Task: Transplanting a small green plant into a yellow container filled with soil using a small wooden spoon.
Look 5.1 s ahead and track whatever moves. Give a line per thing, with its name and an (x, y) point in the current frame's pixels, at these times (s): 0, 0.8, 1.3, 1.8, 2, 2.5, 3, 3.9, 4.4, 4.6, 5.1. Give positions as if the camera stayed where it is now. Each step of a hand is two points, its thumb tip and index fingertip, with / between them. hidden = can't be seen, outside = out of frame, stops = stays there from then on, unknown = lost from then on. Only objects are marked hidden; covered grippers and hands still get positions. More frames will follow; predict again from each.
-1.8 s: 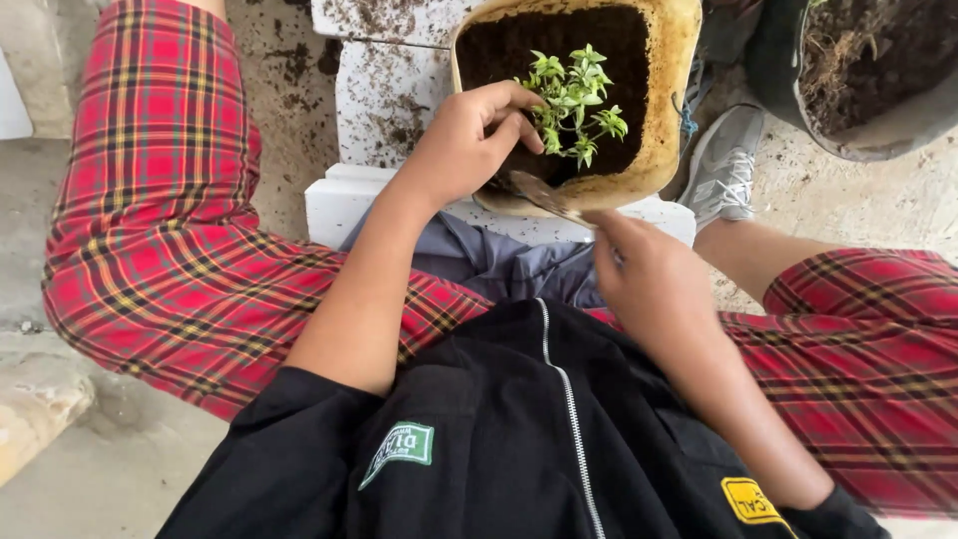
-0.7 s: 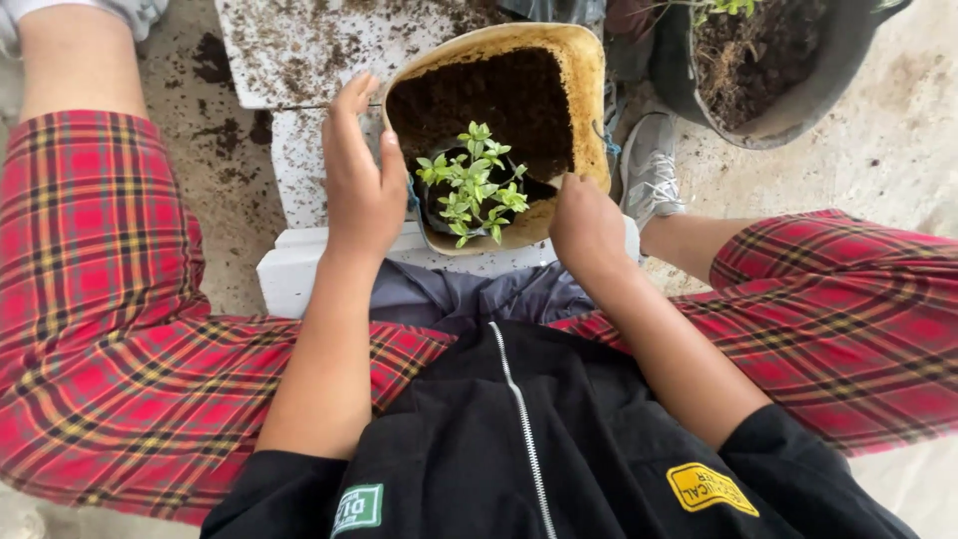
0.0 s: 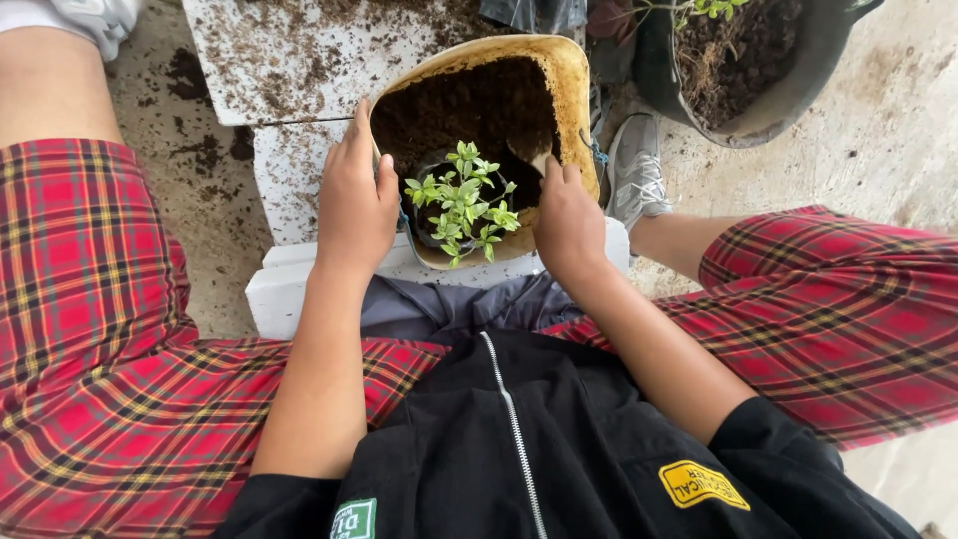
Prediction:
small wooden spoon: (540, 160) (524, 125) (527, 149) (529, 162) (529, 162) (529, 162) (525, 158) (521, 126) (519, 141) stops
left hand: (383, 166)/(363, 101) (384, 185)/(363, 107) (381, 171)/(371, 94) (383, 147)/(377, 97) (382, 140)/(384, 106) (371, 143)/(379, 108) (366, 136)/(372, 98) (312, 153)/(367, 161) (315, 148)/(360, 152) (321, 149)/(363, 154) (335, 151)/(375, 150)
right hand: (553, 206)/(554, 159) (538, 157)/(536, 138) (540, 183)/(542, 142) (535, 257)/(531, 234) (528, 252)/(524, 249) (531, 252)/(524, 253) (526, 189)/(540, 156) (531, 146)/(517, 153) (531, 155)/(517, 164) stops

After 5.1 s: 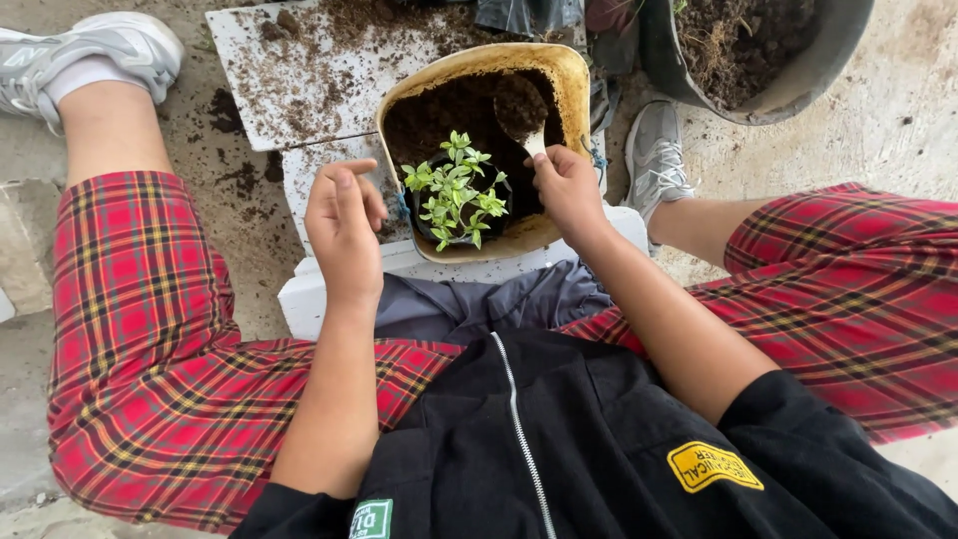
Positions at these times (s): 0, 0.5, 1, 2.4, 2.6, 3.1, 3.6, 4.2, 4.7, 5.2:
small green plant in black polybag: (455, 196) (455, 196) (455, 196) (449, 226) (453, 226) (454, 216) (446, 220) (452, 206) (444, 206) (444, 198)
small wooden spoon: (533, 141) (530, 142) (521, 152) (489, 223) (498, 221) (497, 237) (477, 271) (469, 254) (460, 247) (465, 244)
left hand: (338, 172)/(378, 167) (488, 256)/(414, 135) (492, 238)/(421, 143) (445, 229)/(432, 203) (447, 230)/(438, 205) (459, 216)/(435, 186) (391, 248)/(399, 230) (414, 255)/(416, 252) stops
right hand: (542, 156)/(526, 166) (543, 156)/(527, 167) (532, 166)/(519, 179) (521, 245)/(496, 217) (525, 246)/(504, 216) (519, 271)/(513, 236) (512, 279)/(504, 268) (494, 268)/(496, 260) (482, 259)/(485, 255) (492, 254)/(494, 250)

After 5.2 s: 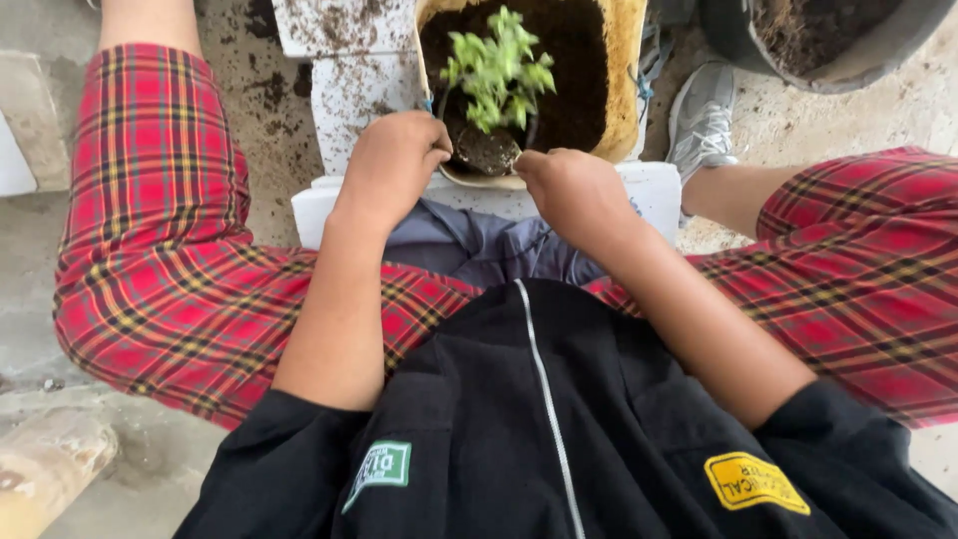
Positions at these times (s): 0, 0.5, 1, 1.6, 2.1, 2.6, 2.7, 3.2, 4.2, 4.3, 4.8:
small green plant in black polybag: (491, 93) (487, 100) (482, 94) (485, 89) (488, 103) (485, 104) (496, 112) (493, 108) (494, 124) (496, 119) (488, 132)
small wooden spoon: (501, 153) (519, 153) (491, 148) (519, 157) (531, 148) (529, 138) (532, 133) (553, 119) (510, 73) (509, 76) (528, 98)
left hand: (451, 149)/(444, 152) (446, 154)/(442, 154) (450, 151)/(441, 152) (447, 149)/(440, 153) (440, 153)/(439, 153) (447, 98)/(464, 40) (452, 102)/(478, 60) (469, 87)/(472, 56) (448, 100)/(481, 83) (438, 70)/(458, 44) (467, 68)/(463, 77)
right hand: (527, 169)/(530, 167) (546, 163)/(543, 163) (513, 164)/(511, 164) (540, 174)/(540, 172) (550, 166)/(546, 163) (544, 160)/(546, 153) (548, 155)/(547, 148) (570, 125)/(573, 128) (547, 78)/(526, 74) (554, 82)/(521, 73) (546, 113)/(510, 90)

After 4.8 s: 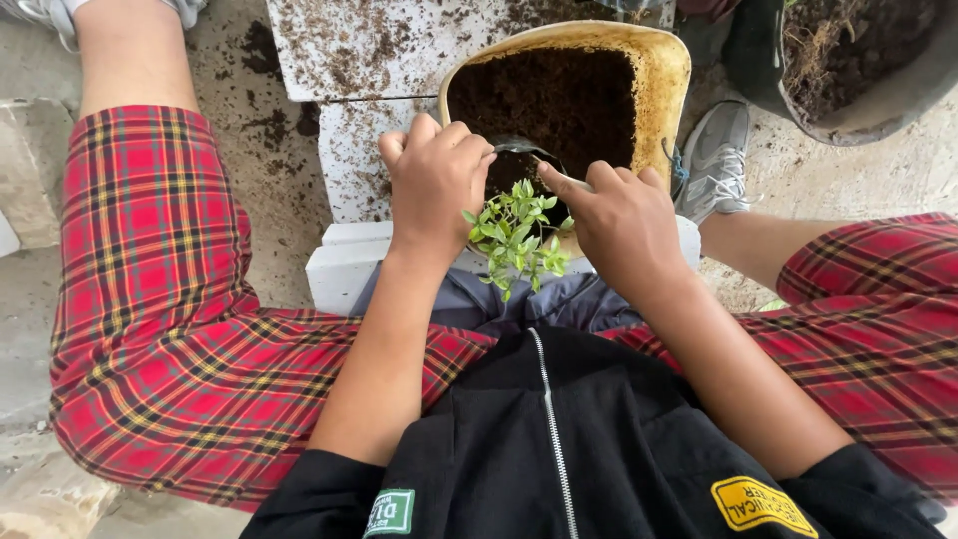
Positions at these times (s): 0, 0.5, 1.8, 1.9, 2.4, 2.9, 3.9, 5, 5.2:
small green plant in black polybag: (515, 213) (509, 205) (506, 189) (507, 187) (524, 161) (520, 166) (525, 158) (518, 144) (518, 132)
small wooden spoon: (557, 177) (542, 192) (554, 214) (543, 219) (520, 200) (520, 211) (571, 190) hidden hidden
left hand: (493, 148)/(488, 155) (490, 149)/(485, 160) (473, 228)/(456, 169) (469, 225)/(457, 169) (477, 220)/(474, 194) (480, 216)/(480, 193) (479, 219)/(482, 188) (497, 189)/(489, 194) (491, 191)/(488, 194)
right hand: (575, 191)/(538, 169) (569, 218)/(555, 186) (588, 251)/(581, 245) (576, 252)/(567, 249) (549, 246)/(534, 231) (550, 252)/(543, 245) (602, 244)/(602, 237) (592, 182)/(598, 183) (598, 185)/(602, 196)

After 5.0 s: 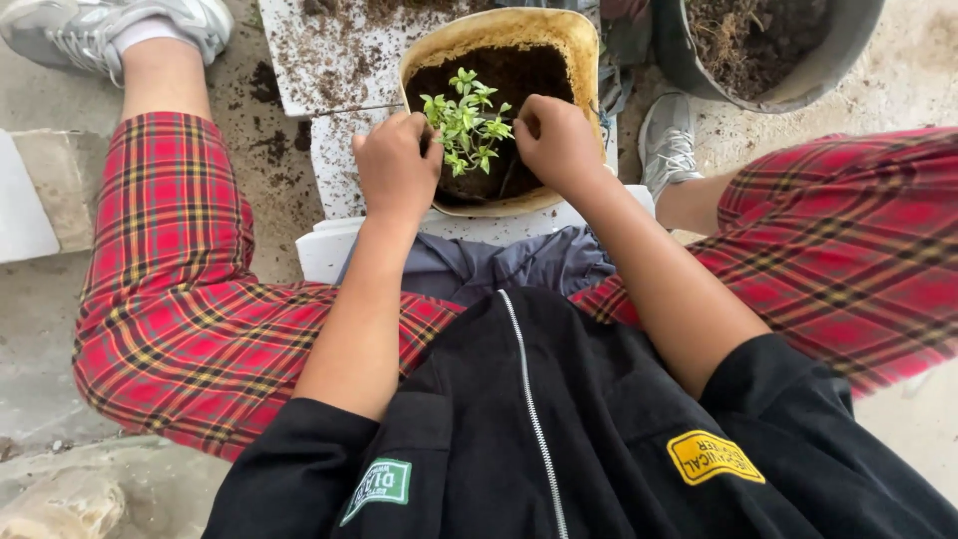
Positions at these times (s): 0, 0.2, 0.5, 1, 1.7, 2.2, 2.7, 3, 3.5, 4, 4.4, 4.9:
small green plant in black polybag: (473, 138) (472, 130) (472, 121) outside outside outside outside outside stops
left hand: (437, 141)/(429, 143) (432, 143)/(430, 147) (435, 136)/(431, 140) outside outside outside outside outside outside outside outside (322, 69)/(280, 74)
right hand: (518, 129)/(523, 129) (526, 134)/(532, 144) (526, 137)/(533, 146) outside outside outside outside outside outside outside outside (594, 37)/(578, 19)

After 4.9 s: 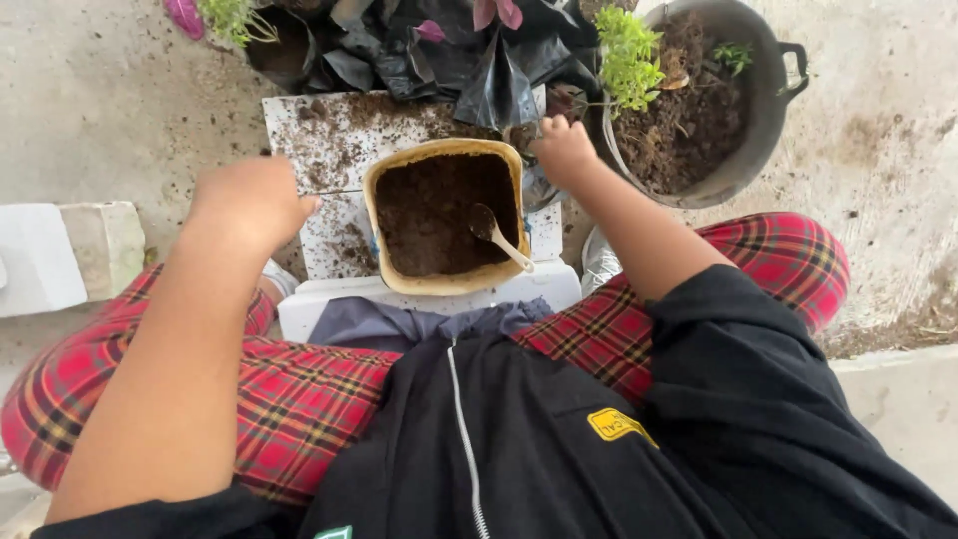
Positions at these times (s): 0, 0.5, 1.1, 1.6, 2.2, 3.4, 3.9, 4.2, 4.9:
small wooden spoon: (498, 238) (498, 238) (467, 195) (403, 236) (431, 207) (416, 177) (453, 252) (431, 234) (385, 197)
yellow soil container: (446, 216) (446, 216) (434, 199) (440, 201) (437, 205) (441, 206) (445, 203) (444, 202) (446, 209)
left hand: (307, 202)/(273, 202) (309, 177)/(299, 178) (331, 204)/(336, 168) (342, 208)/(339, 214) (342, 203)/(339, 208) (343, 192)/(347, 193) (345, 190)/(349, 190) (345, 185)/(348, 185) (346, 183)/(349, 188)
right hand: (553, 158)/(541, 143) (531, 107)/(535, 115) (487, 212)/(490, 208) (429, 240)/(435, 237) (459, 209)/(463, 213) (448, 184)/(457, 186) (469, 236)/(485, 238) (496, 219)/(504, 217) (407, 196)/(424, 203)

